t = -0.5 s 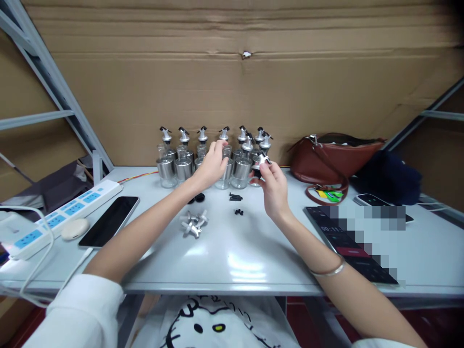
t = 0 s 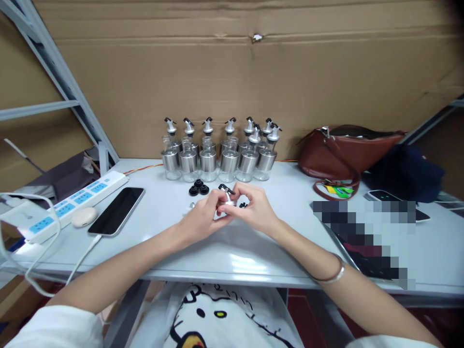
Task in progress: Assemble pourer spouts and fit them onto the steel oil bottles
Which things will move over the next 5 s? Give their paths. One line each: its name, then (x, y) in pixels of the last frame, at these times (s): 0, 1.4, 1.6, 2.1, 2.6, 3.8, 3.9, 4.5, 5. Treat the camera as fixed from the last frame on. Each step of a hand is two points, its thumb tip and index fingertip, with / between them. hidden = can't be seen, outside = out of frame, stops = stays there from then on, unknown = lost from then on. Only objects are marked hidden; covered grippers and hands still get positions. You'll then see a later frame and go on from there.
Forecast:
silver pourer spout with black stopper: (226, 202) (227, 226) (228, 223) (226, 221) (227, 221) (230, 224) (230, 224) (229, 223) (227, 209)
black plastic spout lever: (226, 189) hidden (247, 207) (247, 197) (244, 196) (242, 189) (242, 189) (242, 190) (238, 188)
left hand: (230, 213)/(225, 203) (237, 234)/(225, 226) (236, 234)/(221, 229) (233, 228)/(232, 224) (235, 230)/(235, 226) (237, 233)/(235, 228) (237, 233)/(234, 228) (237, 232)/(235, 227) (233, 219)/(230, 217)
right hand: (218, 205)/(238, 207) (232, 211)/(240, 219) (252, 190)/(244, 211) (248, 190)/(248, 193) (250, 195)/(248, 198) (243, 193)/(240, 190) (243, 192)/(241, 190) (247, 193)/(242, 190) (235, 200)/(237, 210)

